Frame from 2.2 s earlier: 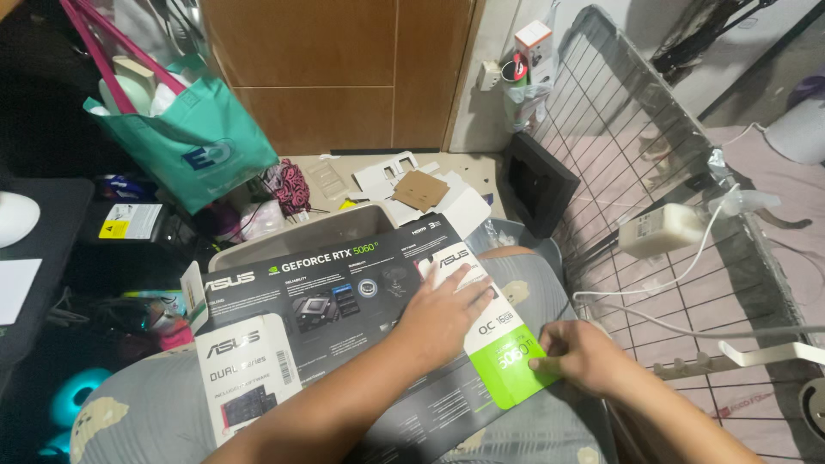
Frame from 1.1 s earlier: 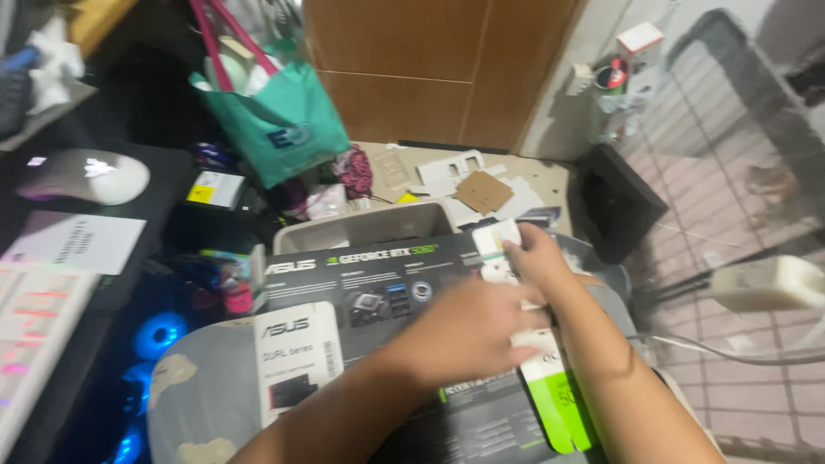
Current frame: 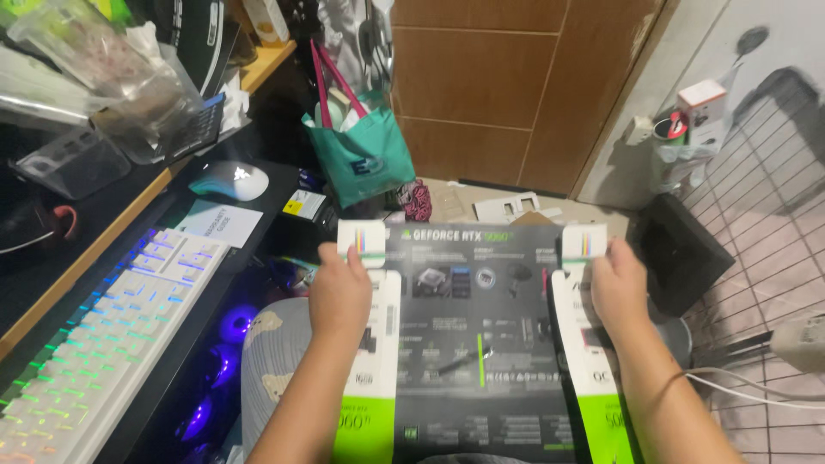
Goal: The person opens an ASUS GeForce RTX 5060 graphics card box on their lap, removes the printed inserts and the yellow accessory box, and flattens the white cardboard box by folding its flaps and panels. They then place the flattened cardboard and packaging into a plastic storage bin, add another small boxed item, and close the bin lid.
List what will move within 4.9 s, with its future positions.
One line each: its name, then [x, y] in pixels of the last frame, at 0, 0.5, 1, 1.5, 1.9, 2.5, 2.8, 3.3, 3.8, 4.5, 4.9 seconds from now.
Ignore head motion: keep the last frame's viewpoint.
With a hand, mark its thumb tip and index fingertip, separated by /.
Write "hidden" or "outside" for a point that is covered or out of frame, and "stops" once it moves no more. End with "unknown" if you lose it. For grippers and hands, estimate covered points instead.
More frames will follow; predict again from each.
ASUS GeForce RTX 5060 Ti printed box: [477, 342] [483, 344] [510, 158] [477, 214] [469, 222] [461, 216] [441, 222] [430, 302] [423, 319] [427, 318] [432, 324]
left hand: [355, 249]/[338, 252] [351, 289]/[352, 254] [321, 172]/[316, 159] [333, 236]/[328, 230] [336, 247]/[336, 239] [326, 253]/[322, 235] [337, 258]/[342, 242] [344, 310]/[343, 305] [365, 330]/[357, 322] [387, 323]/[384, 303] [414, 313]/[405, 309]
right hand: [601, 256]/[596, 249] [623, 301]/[604, 269] [704, 196]/[716, 179] [615, 272]/[604, 238] [592, 253]/[594, 226] [605, 252]/[602, 206] [554, 257]/[535, 232] [518, 305]/[518, 301] [488, 323]/[499, 308] [471, 314]/[465, 287] [472, 297]/[475, 297]

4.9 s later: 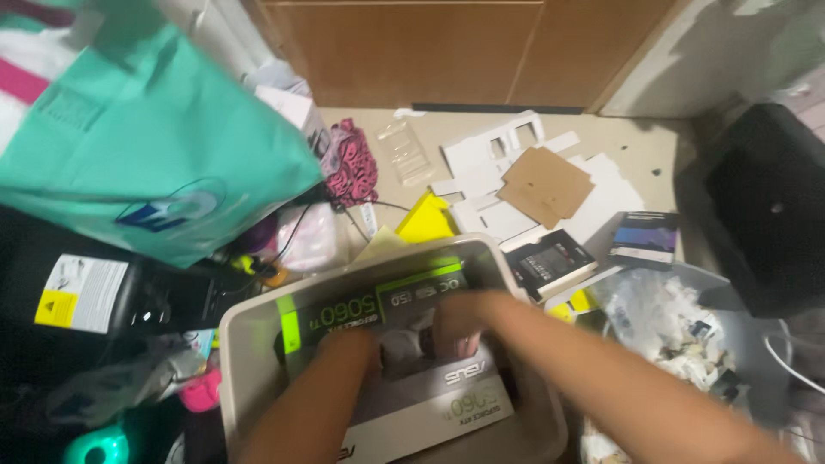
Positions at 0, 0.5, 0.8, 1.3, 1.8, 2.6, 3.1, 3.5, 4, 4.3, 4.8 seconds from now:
ASUS GeForce RTX 5060 Ti printed box: [402, 361] [411, 356] [440, 376] [425, 417] [421, 365] hidden hidden hidden hidden hidden hidden
white unfolded cardboard box: [548, 191] [551, 187] [600, 151] [573, 214] [564, 210] hidden outside outside outside hidden outside
left hand: [372, 369]/[356, 355] [421, 318]/[397, 313] [399, 299]/[373, 307] [420, 301]/[389, 303] [432, 285]/[413, 295] [289, 352]/[393, 354] outside unknown
right hand: [461, 340]/[466, 331] [546, 271]/[545, 269] [621, 178]/[619, 172] [583, 269]/[595, 268] [556, 272]/[556, 268] unknown

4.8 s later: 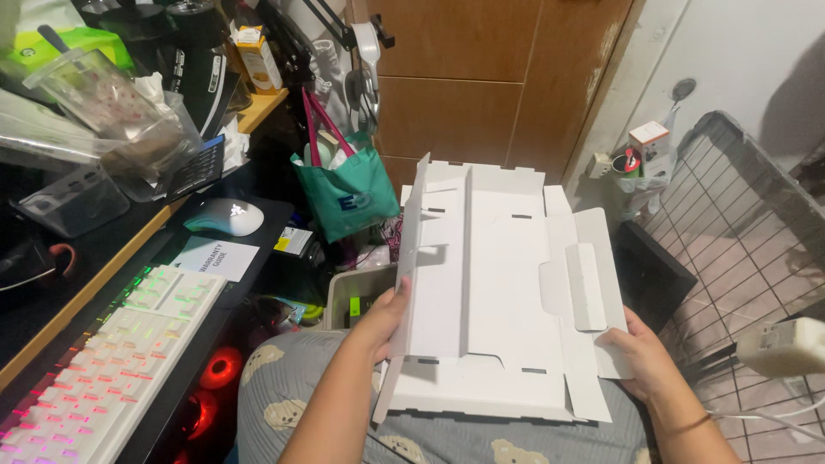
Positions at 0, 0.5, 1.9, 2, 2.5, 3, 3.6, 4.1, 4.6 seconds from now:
white unfolded cardboard box: [496, 294] [490, 292] [476, 308] [477, 309] [475, 302] [470, 299] stops
left hand: [405, 275]/[427, 285] [428, 284]/[443, 291] [424, 294]/[428, 289] [425, 294]/[430, 289] [426, 292]/[431, 283] [424, 292]/[427, 283] [418, 293]/[421, 288] [414, 287]/[416, 282] [412, 287]/[412, 281]
right hand: [602, 339]/[592, 305] [600, 337]/[592, 304] [537, 303]/[521, 310] [536, 303]/[522, 309] [533, 321]/[566, 273] [519, 321]/[558, 280] [525, 312]/[536, 283] [552, 326]/[543, 314] [541, 332]/[533, 283]

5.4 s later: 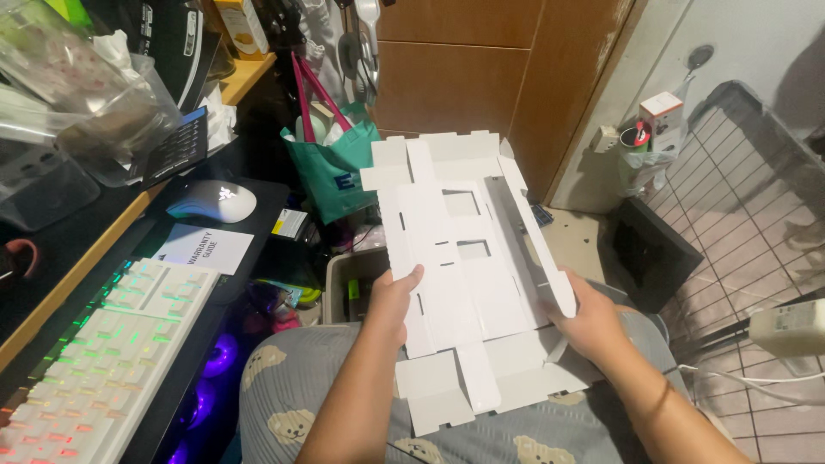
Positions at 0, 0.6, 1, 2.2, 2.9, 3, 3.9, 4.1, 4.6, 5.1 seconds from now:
white unfolded cardboard box: [473, 277] [467, 281] [474, 273] [479, 282] [480, 286] [475, 284] [471, 286] [470, 287] [466, 288] [467, 297]
left hand: [420, 268]/[420, 260] [422, 270]/[422, 263] [424, 265]/[421, 259] [448, 291]/[421, 270] [451, 294]/[416, 276] [449, 293]/[412, 278] [452, 295]/[412, 280] [451, 296]/[413, 281] [450, 302]/[414, 281] [450, 307]/[406, 290]
right hand: [542, 308]/[553, 269] [515, 331]/[543, 272] [538, 296]/[534, 260] [539, 298]/[529, 305] [533, 301]/[535, 314] [528, 323]/[545, 312] [526, 342]/[531, 277] [514, 335]/[526, 276] [507, 335]/[506, 292] [528, 335]/[523, 305]

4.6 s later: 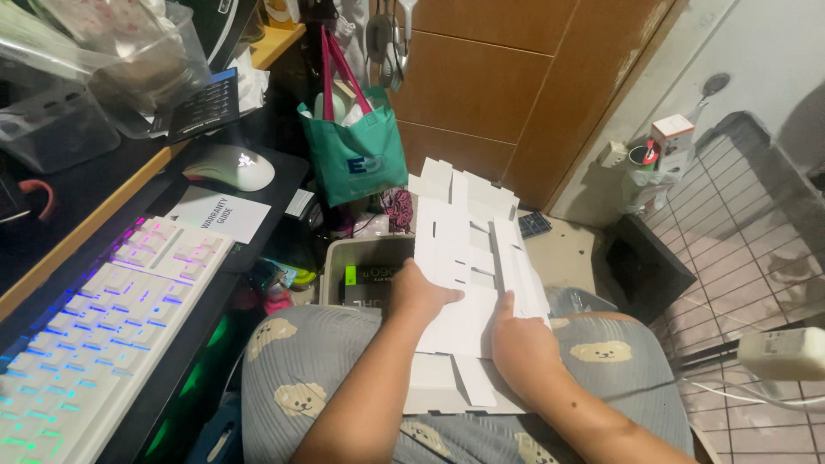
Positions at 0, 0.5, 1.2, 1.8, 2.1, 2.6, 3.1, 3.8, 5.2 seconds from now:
white unfolded cardboard box: [477, 284] [478, 293] [457, 334] [463, 336] [461, 337] [486, 317] [496, 304] [558, 298] [522, 323]
left hand: [461, 296]/[426, 273] [460, 302]/[417, 282] [479, 344]/[495, 343] [499, 326]/[497, 318] [495, 326]/[496, 316] [515, 315]/[516, 298] [526, 310]/[519, 295] [418, 232]/[397, 213] [470, 307]/[461, 277]
right hand: [513, 333]/[516, 291] [535, 335]/[531, 306] [526, 338]/[521, 327] [521, 328]/[527, 325] [508, 324]/[530, 319] [531, 305]/[530, 300] [539, 313]/[538, 295] [622, 302]/[616, 279] [581, 313]/[585, 268]

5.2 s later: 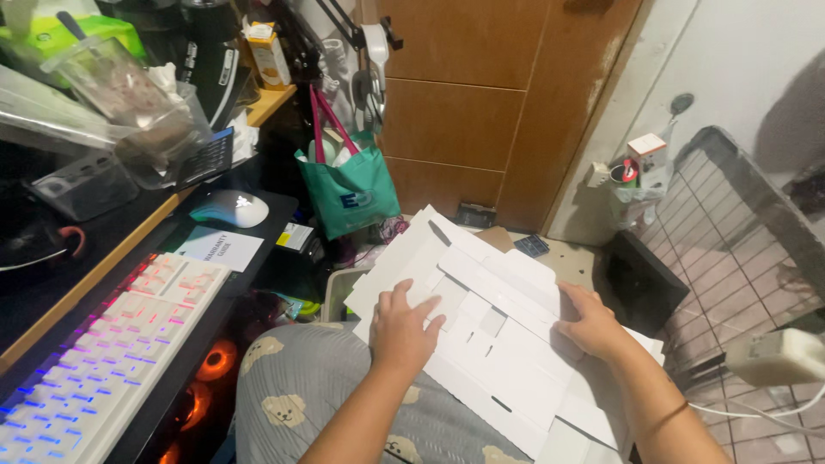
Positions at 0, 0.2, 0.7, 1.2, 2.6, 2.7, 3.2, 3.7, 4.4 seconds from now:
left hand: [442, 323]/[433, 296] [443, 325]/[410, 299] [452, 303]/[435, 266] [455, 251]/[438, 240] [434, 299]/[416, 296] [440, 291]/[393, 267] [411, 306]/[380, 279] [403, 316]/[386, 296] [404, 317]/[390, 297]
right hand: [557, 327]/[560, 284] [558, 326]/[559, 285] [565, 336]/[567, 293] [557, 342]/[558, 299] [562, 343]/[562, 299] [565, 338]/[563, 295] [553, 328]/[551, 287] [553, 334]/[550, 292] [544, 324]/[537, 271]

